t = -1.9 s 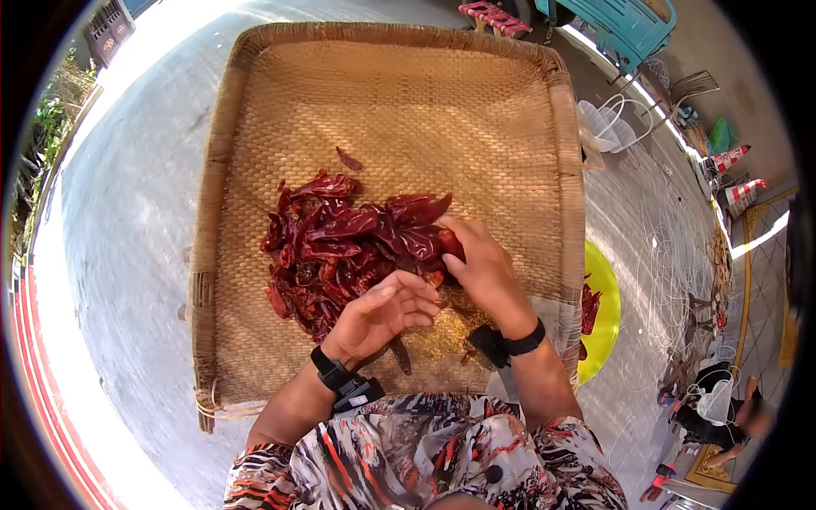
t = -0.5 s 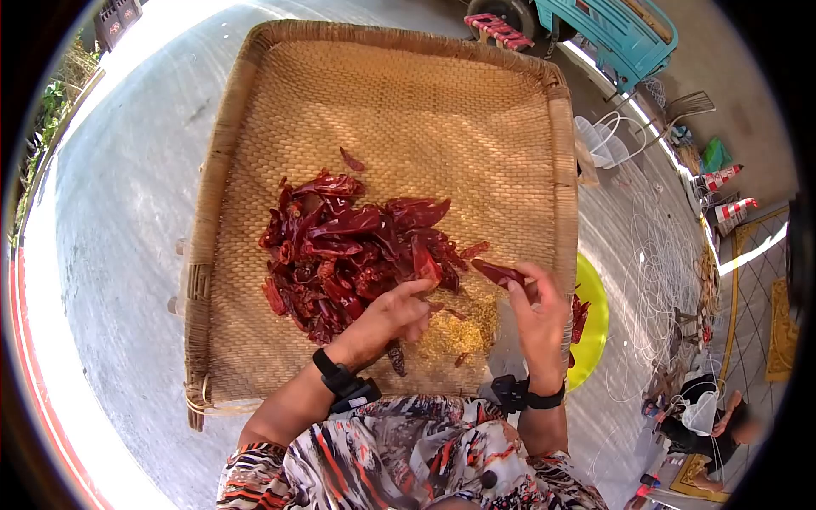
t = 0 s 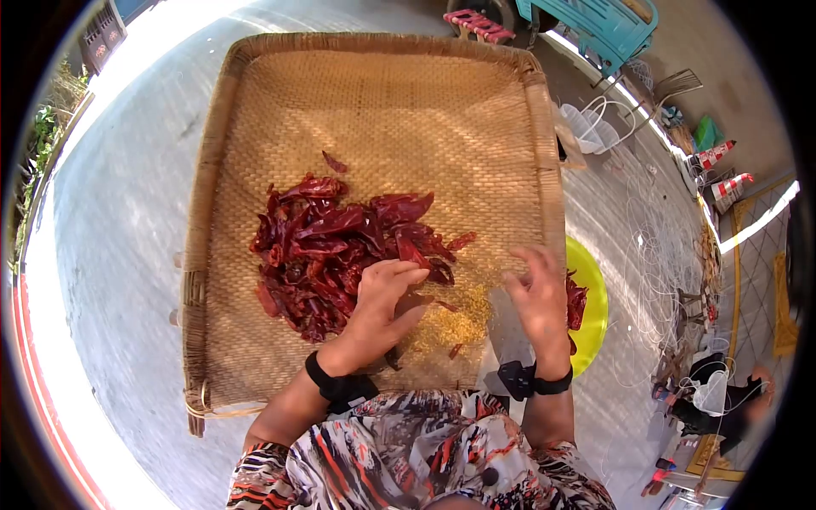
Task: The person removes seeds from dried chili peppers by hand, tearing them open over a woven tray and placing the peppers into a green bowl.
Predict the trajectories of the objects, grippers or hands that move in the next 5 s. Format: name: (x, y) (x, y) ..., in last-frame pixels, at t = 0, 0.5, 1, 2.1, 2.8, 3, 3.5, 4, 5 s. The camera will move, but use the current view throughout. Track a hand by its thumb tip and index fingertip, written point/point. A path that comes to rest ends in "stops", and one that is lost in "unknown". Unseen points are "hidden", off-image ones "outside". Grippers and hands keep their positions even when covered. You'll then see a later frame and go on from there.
small dried chili: (440, 272) (441, 264) (429, 280) (553, 267) hidden hidden hidden hidden hidden
orange-red dried chili: (411, 251) (416, 267) hidden (424, 267) (428, 291) (421, 286) (418, 294) (522, 270) hidden
long dried chili: (331, 223) (331, 223) (331, 223) (331, 223) (331, 223) (331, 223) (350, 219) (343, 209) (585, 272)
left hand: (420, 307)/(425, 271) (407, 281)/(415, 257) (416, 283)/(417, 266) (410, 309)/(430, 281) (411, 305)/(419, 290) (404, 281)/(409, 273) (347, 244)/(341, 211) (336, 231)/(324, 205) (403, 280)/(407, 261)
right hand: (508, 275)/(517, 252) (443, 276)/(451, 257) (435, 296)/(439, 282) (549, 274)/(557, 260) (429, 292)/(438, 260) (424, 298)/(435, 261) (416, 308)/(420, 269) (527, 289)/(536, 263) (586, 287)/(598, 272)

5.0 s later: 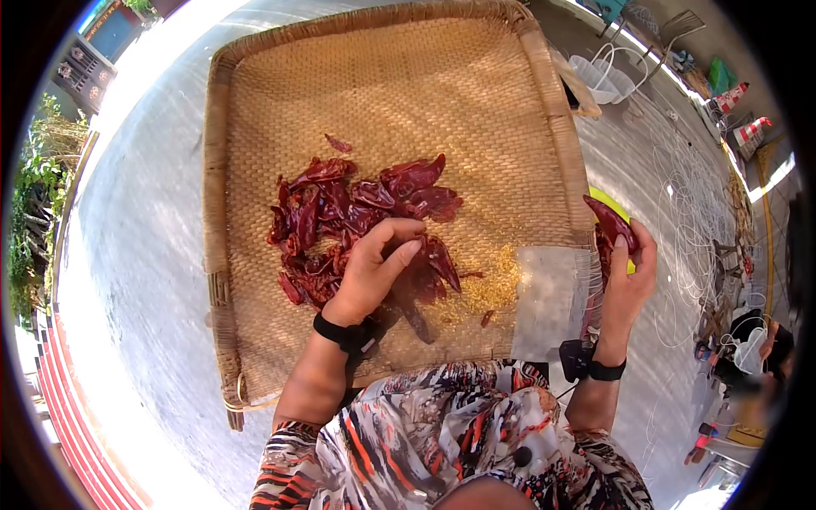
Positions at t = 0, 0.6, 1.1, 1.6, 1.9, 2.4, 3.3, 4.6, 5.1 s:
dark red dried chili: (400, 249) (476, 255) hidden hidden hidden hidden hidden hidden hidden
slender dried chili: (442, 263) (442, 263) (442, 263) (459, 273) (518, 259) hidden hidden hidden hidden
pointed dried chili: (374, 195) (374, 195) (374, 195) (374, 195) (374, 195) (374, 195) (445, 245) hidden hidden
wide dried chili: (413, 175) (413, 175) (413, 175) (413, 175) (413, 175) (413, 175) (413, 175) (466, 272) (635, 239)
left hand: (419, 250)/(421, 230) (430, 252)/(432, 230) (424, 260)/(444, 232) (443, 282)/(444, 264) (446, 281)/(448, 262) (475, 283)/(476, 269) (429, 266)/(434, 231) (458, 292)/(452, 269) (435, 228)/(432, 191)
right hand: (615, 239)/(627, 221) (478, 277)/(482, 242) (580, 247)/(595, 222) (472, 284)/(468, 261) (535, 269)/(532, 249) (492, 290)/(491, 261) (495, 271)/(493, 246) (483, 263)/(480, 250) (638, 241)/(643, 231)

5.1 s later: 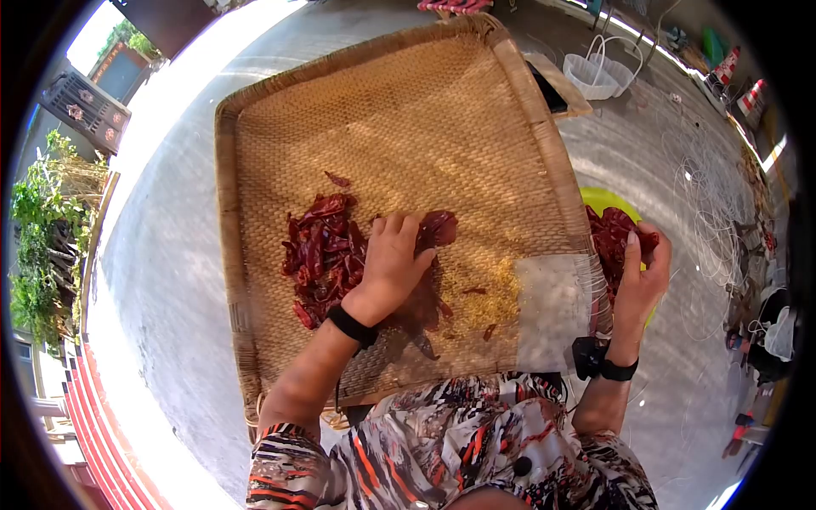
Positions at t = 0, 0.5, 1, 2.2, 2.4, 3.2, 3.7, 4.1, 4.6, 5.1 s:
flat dried chili: (437, 228) (452, 255) (542, 242) hidden hidden hidden hidden hidden hidden hidden
bunch of chili scraps: hidden hidden (459, 259) (451, 277) (484, 259) (492, 321) (486, 331) (471, 288) (607, 241) hidden
thin curved chili strip: hidden hidden hidden hidden hidden hidden hidden hidden (447, 325) (487, 287)
left hand: (429, 249)/(422, 215) (435, 265)/(435, 251) (410, 290)/(420, 266) (401, 305)/(398, 294) (409, 310)/(410, 299) (450, 310)/(456, 301) (434, 297)/(433, 290) (406, 306)/(402, 298) (439, 329)/(439, 317) (412, 299)/(406, 275)
right hand: (633, 237)/(638, 226) (547, 254)/(553, 230) (550, 252)/(556, 238) (463, 281)/(459, 273) (494, 266)/(492, 256) (501, 324)/(498, 310) (496, 329)/(496, 321) (484, 292)/(481, 284) (606, 248)/(616, 219) (503, 279)/(498, 268)

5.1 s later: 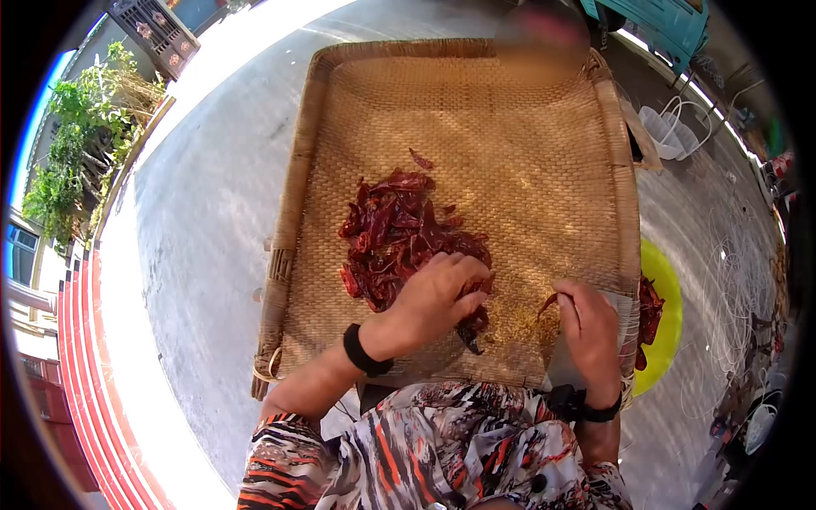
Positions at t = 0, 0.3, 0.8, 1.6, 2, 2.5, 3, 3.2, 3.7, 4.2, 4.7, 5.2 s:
thin curved chili strip: (549, 302) (652, 286) hidden hidden hidden hidden hidden hidden hidden hidden hidden hidden
pile of dried chilies: (402, 242) (417, 258) (444, 287) (456, 294) (461, 317) stops
thin dark dried chili: hidden hidden hidden hidden (492, 302) (652, 296) hidden hidden hidden hidden hidden hidden
long red dried chili: hidden hidden hidden hidden (459, 286) (459, 288) (532, 337) (618, 306) hidden hidden hidden hidden
dried chili piece: hidden hidden hidden hidden hidden hidden hidden hidden (521, 339) (664, 326) hidden hidden
narrow red dried chili: hidden hidden hidden hidden hidden hidden hidden hidden hidden hidden (471, 308) (618, 318)
left hand: (476, 295)/(479, 270) (397, 201)/(381, 171) (440, 240)/(438, 196) (459, 315)/(470, 277) (437, 292)/(451, 275) (445, 295)/(446, 282) (510, 349)/(535, 317) (462, 326)/(487, 308) (492, 332)/(509, 320) (423, 311)/(429, 295) (439, 311)/(439, 305) (462, 349)/(474, 337)
right hand: (566, 298)/(563, 287) (646, 277)/(664, 261) (621, 271)/(639, 258) (622, 272)/(648, 252) (501, 329)/(489, 315) (652, 306)/(661, 287) (549, 348)/(546, 327) (632, 323)/(635, 307) (554, 361)/(555, 334) (661, 319)/(674, 308) (590, 333)/(599, 313) (615, 328)/(620, 311)

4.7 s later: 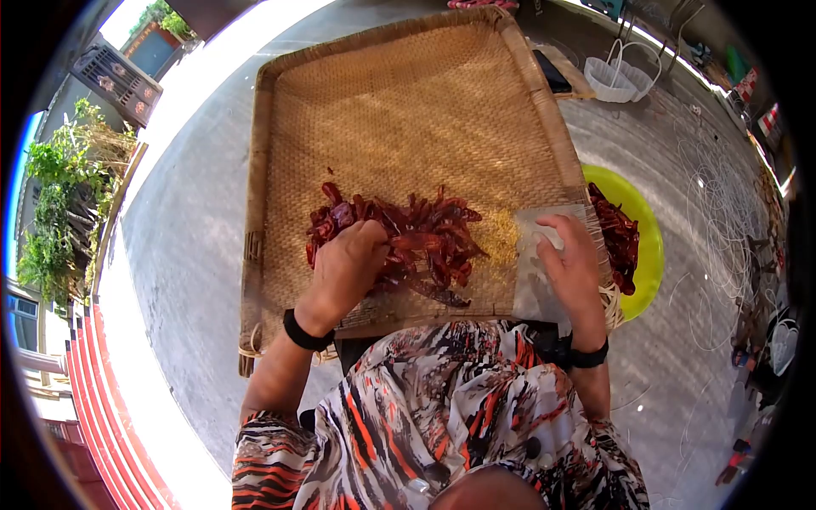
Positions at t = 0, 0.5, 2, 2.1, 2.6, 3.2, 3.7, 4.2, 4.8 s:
pile of dried chilies: (398, 242) (398, 242) (398, 242) (398, 242) (398, 242) (398, 242) (398, 242) (382, 238) (377, 237)
narrow red dried chili: (411, 241) (563, 221) hidden hidden hidden hidden hidden hidden hidden
dried chili piece: hidden hidden hidden hidden hidden (506, 265) (628, 234) hidden hidden
left hand: (382, 249)/(379, 242) (414, 284)/(421, 269) (434, 255)/(441, 244) (443, 260)/(449, 249) (447, 252)/(449, 241) (488, 271)/(488, 255) (334, 212)/(333, 194) (342, 222)/(337, 210) (444, 252)/(434, 235)
right hand: (537, 242)/(542, 222) (562, 232)/(563, 214) (537, 256)/(538, 235) (510, 268)/(508, 242) (538, 256)/(537, 245) (510, 279)/(506, 258) (620, 233)/(630, 214) (584, 244)/(586, 224) (482, 261)/(480, 239)

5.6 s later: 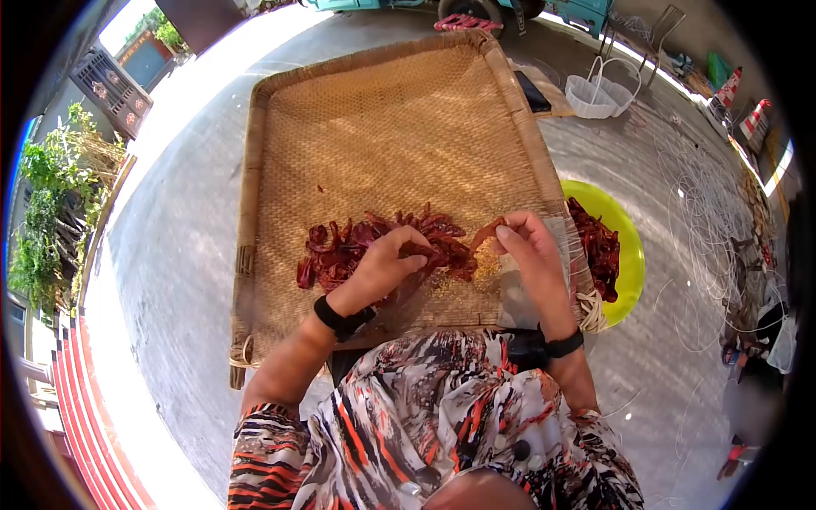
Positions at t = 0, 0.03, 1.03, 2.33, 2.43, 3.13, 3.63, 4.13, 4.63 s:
dried chili piece: (418, 252) (417, 252) (604, 236) hidden hidden hidden hidden hidden hidden
small chili strip: hidden hidden hidden hidden hidden hidden (440, 242) (519, 255) hidden
dried chili piece: hidden hidden hidden hidden hidden hidden (460, 262) (467, 270) (485, 270)
left hand: (425, 259)/(425, 247) (425, 260)/(424, 248) (447, 253)/(449, 244) (438, 239)/(430, 234) (469, 259)/(461, 253) (408, 232)/(405, 212) (437, 251)/(439, 232) (469, 277)/(469, 264) (477, 278)/(477, 266)
right hand: (503, 228)/(504, 224) (511, 226)/(513, 220) (602, 233)/(612, 214) (532, 260)/(534, 237) (500, 276)/(498, 254) (573, 234)/(552, 229) (506, 262)/(497, 255) (523, 257)/(524, 247) (488, 286)/(487, 266)

